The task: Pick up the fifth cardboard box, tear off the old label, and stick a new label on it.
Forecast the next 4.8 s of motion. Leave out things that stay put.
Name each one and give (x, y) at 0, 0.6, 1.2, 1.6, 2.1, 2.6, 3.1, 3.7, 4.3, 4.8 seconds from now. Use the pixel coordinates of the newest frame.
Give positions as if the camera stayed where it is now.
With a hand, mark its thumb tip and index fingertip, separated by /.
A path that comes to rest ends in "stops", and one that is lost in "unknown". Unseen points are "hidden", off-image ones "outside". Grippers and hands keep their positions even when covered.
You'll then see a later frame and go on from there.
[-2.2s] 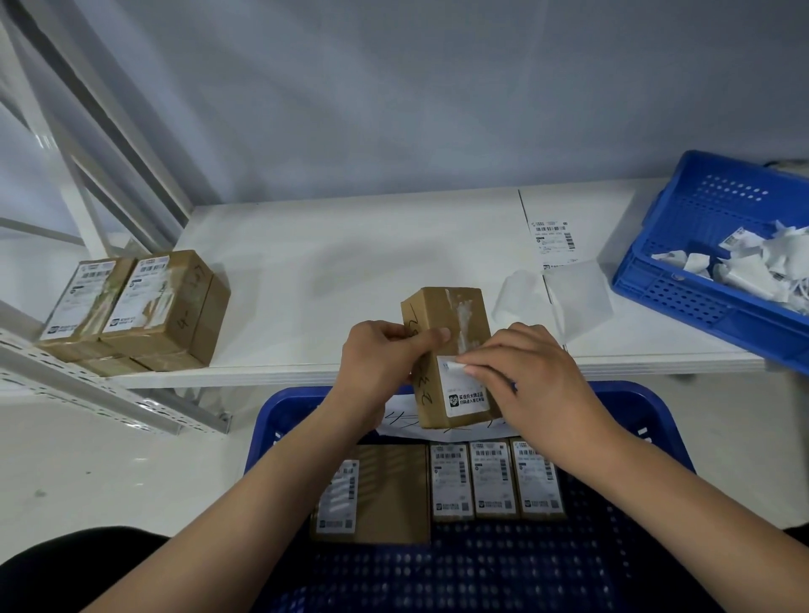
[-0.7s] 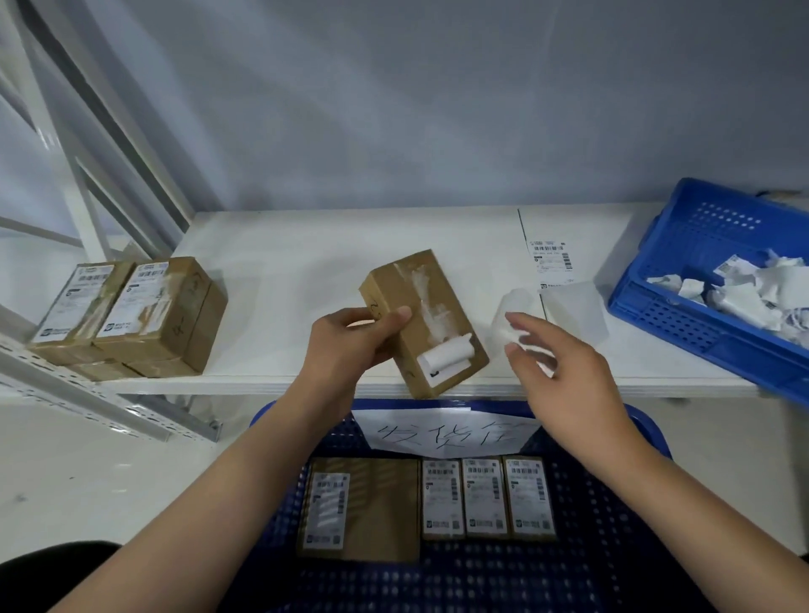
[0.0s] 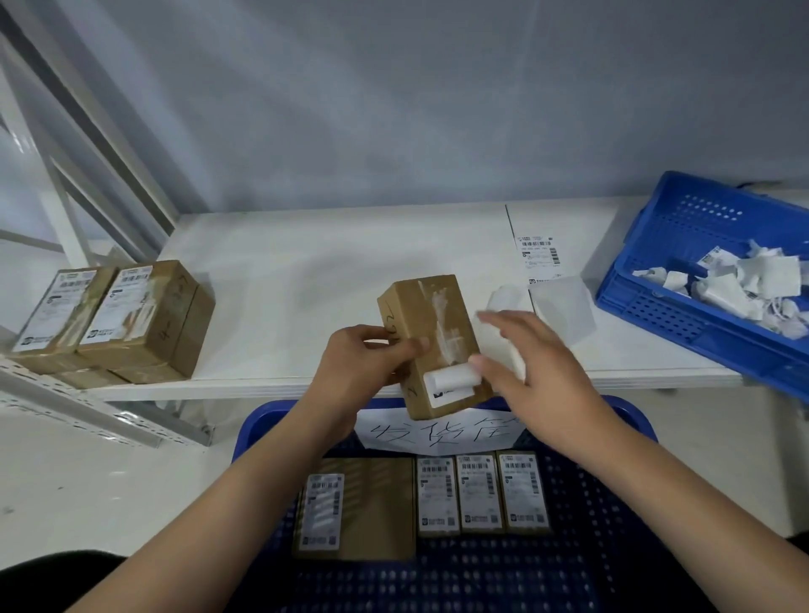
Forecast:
small taped cardboard box: (435, 345) (418, 354) (414, 346) (414, 344) (421, 348) (424, 343) (424, 343) (418, 345) (375, 329) (417, 315)
curled old shipping label: (453, 384) (437, 392) (438, 380) (434, 375) (436, 379) (441, 373) (441, 374) (437, 379) (457, 382) (501, 347)
left hand: (429, 341)/(401, 335) (419, 339)/(387, 338) (413, 326)/(395, 338) (409, 320)/(394, 335) (413, 322)/(396, 339) (415, 315)/(395, 333) (414, 316)/(396, 334) (405, 318)/(385, 337) (367, 310)/(350, 328) (391, 304)/(394, 318)
right hand: (476, 349)/(475, 312) (446, 394)/(435, 371) (447, 384)/(436, 363) (448, 382)/(438, 360) (456, 384)/(445, 371) (463, 385)/(451, 367) (465, 385)/(450, 369) (461, 388)/(451, 378) (491, 377)/(474, 365) (515, 354)/(523, 288)

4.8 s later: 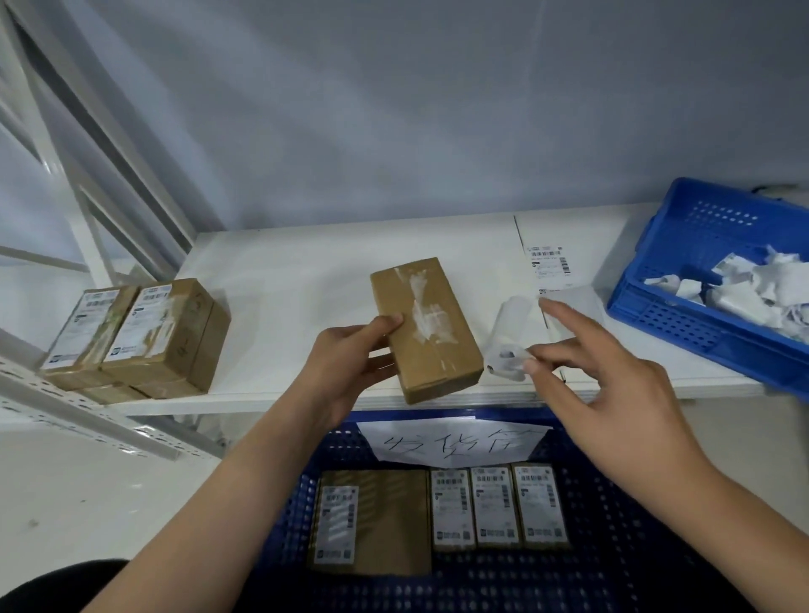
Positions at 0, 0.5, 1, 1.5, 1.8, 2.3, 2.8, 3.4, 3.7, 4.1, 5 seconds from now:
small taped cardboard box: (426, 329) (471, 341) (626, 313) (613, 337) (614, 346) (562, 325) (481, 336) (452, 333) (451, 332) (445, 325) (445, 325)
curled old shipping label: (509, 360) (612, 345) outside outside outside hidden hidden hidden hidden hidden hidden
translucent label backing strip: (578, 310) (578, 310) (578, 310) (578, 310) (578, 310) (578, 310) (578, 310) (578, 310) (578, 310) (578, 310) (569, 325)
left hand: (400, 319)/(404, 332) (446, 327)/(441, 332) (616, 300)/(591, 311) (614, 322)/(592, 332) (612, 332)/(596, 339) (557, 312)/(524, 297) (469, 351)/(455, 328) (434, 337)/(422, 318) (434, 335)/(422, 320) (509, 314)/(511, 301) (550, 286)/(547, 292)
right hand: (524, 367)/(530, 301) (615, 345)/(620, 337) outside outside outside (675, 270)/(650, 299) (487, 298)/(498, 303) (456, 318)/(472, 336) (459, 315)/(470, 332) (585, 279)/(576, 276) (585, 311)/(584, 288)

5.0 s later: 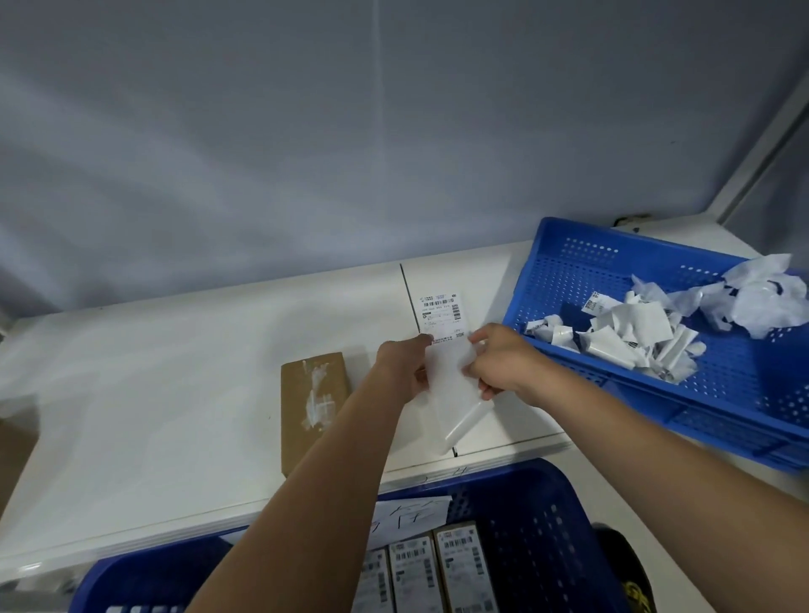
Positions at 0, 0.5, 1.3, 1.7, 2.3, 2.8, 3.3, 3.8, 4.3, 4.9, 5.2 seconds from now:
new printed shipping label: (444, 317) (435, 295) (443, 292) (446, 297) (444, 290) (469, 285) (521, 232) (510, 292) (498, 343) (500, 319) (505, 329)
translucent label backing strip: (455, 386) (452, 362) (454, 381) (451, 387) (461, 369) (444, 385) (444, 374) (447, 392) (452, 412) (448, 358) (446, 353)
left hand: (432, 344)/(429, 351) (433, 325)/(435, 315) (447, 337)/(457, 326) (441, 346)/(442, 335) (432, 300)/(434, 313) (436, 343)/(429, 340) (430, 358)/(425, 355) (437, 355)/(427, 348) (448, 416)/(428, 408) (433, 379)/(421, 331) (440, 385)/(418, 341)
right hand: (469, 369)/(468, 341) (475, 319)/(476, 298) (446, 326)/(445, 314) (462, 297)/(461, 299) (460, 278)/(455, 279) (491, 247)/(484, 253) (561, 199)/(553, 206) (557, 276)/(557, 308) (534, 317)/(528, 355) (528, 294)/(515, 314) (541, 308)/(527, 321)

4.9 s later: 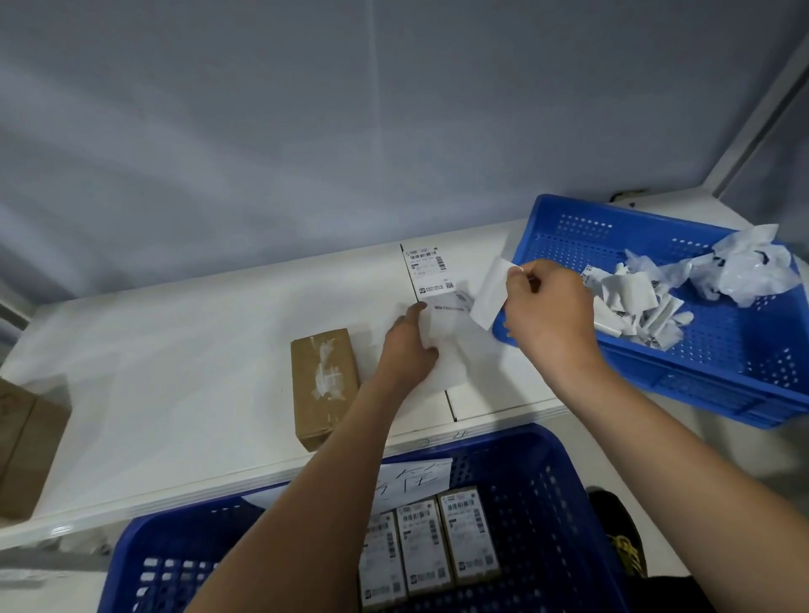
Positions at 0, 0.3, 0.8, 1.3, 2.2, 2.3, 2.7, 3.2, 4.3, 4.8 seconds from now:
new printed shipping label: (494, 293) (500, 302) (376, 346) (278, 371) (310, 368) (323, 371) (337, 379) (333, 372) (327, 369) (324, 373)
left hand: (433, 351)/(422, 308) (440, 356)/(418, 316) (392, 353)/(405, 372) (285, 421)/(291, 425) (296, 412)/(295, 400) (302, 414)/(302, 402) (313, 421)/(314, 412) (313, 415)/(308, 413) (306, 407)/(301, 412) (302, 405)/(295, 409)
right hand: (518, 267)/(507, 287) (530, 280)/(518, 293) (413, 360)/(419, 364) (296, 441)/(304, 426) (333, 355)/(337, 347) (341, 355)/(342, 352) (363, 354)/(358, 356) (355, 346)/(353, 351) (348, 344)/(353, 320) (348, 350)/(351, 339)

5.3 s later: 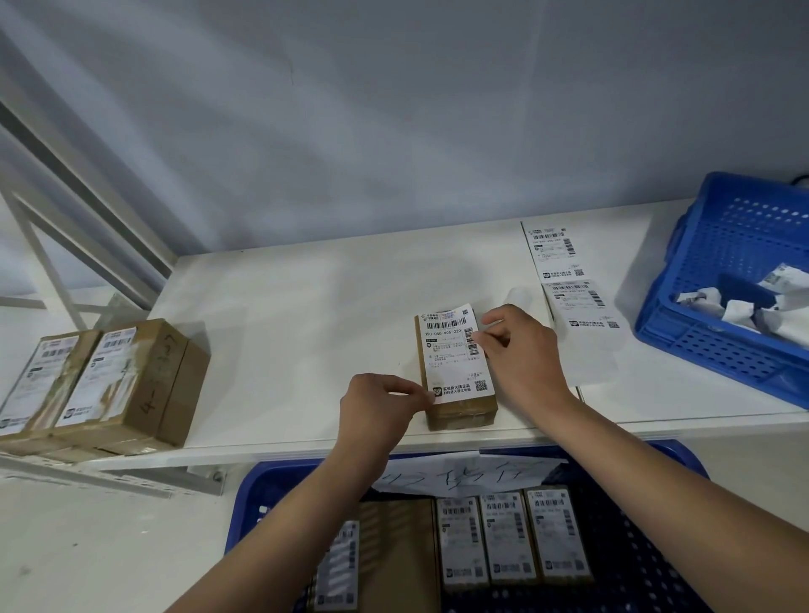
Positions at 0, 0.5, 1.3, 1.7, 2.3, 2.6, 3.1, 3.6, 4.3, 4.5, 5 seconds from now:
small taped cardboard box: (455, 369) (455, 369) (455, 369) (455, 369) (455, 369) (452, 367) (459, 368) (490, 382) (472, 464) (468, 456) (401, 441)
new printed shipping label: (455, 355) (453, 354) (452, 355) (452, 358) (452, 357) (449, 357) (458, 355) (487, 365) (468, 433) (460, 431) (406, 428)
left hand: (435, 385)/(430, 389) (431, 386)/(428, 388) (432, 386)/(425, 389) (430, 390)/(424, 391) (430, 393)/(419, 393) (426, 396)/(414, 370) (437, 386)/(430, 362) (490, 415)/(434, 349) (457, 479)/(413, 390) (448, 477)/(412, 400) (405, 420)/(365, 369)
right hand: (478, 334)/(481, 326) (475, 336)/(478, 329) (473, 337)/(478, 331) (473, 342)/(478, 333) (472, 341)/(479, 334) (477, 350)/(482, 337) (485, 375)/(476, 365) (503, 396)/(521, 368) (462, 509)/(475, 440) (462, 499)/(481, 440) (411, 487)/(421, 414)

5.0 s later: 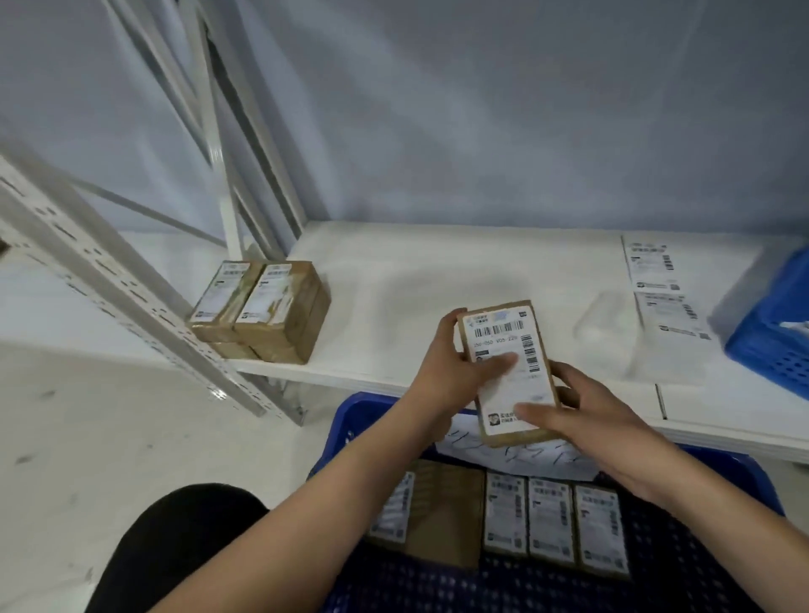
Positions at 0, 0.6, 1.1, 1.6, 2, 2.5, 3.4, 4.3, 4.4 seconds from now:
small taped cardboard box: (509, 373) (499, 380) (525, 381) (580, 406) (593, 427) (597, 427) (557, 375) (594, 407) (595, 412)
new printed shipping label: (509, 369) (498, 375) (524, 377) (581, 403) (592, 422) (598, 423) (555, 373) (594, 403) (594, 408)
left hand: (512, 361)/(481, 320) (496, 336)/(475, 324) (491, 312)/(502, 324) (570, 398)/(555, 374) (576, 391)/(563, 377) (574, 438)/(565, 408) (534, 332)/(527, 335) (591, 440)/(574, 409) (588, 439)/(577, 414)
right hand: (511, 410)/(520, 364) (498, 395)/(502, 368) (532, 372)/(524, 364) (599, 346)/(585, 353) (622, 357)/(607, 369) (641, 372)/(621, 380) (574, 400)/(574, 372) (611, 358)/(617, 365) (606, 373)/(601, 379)

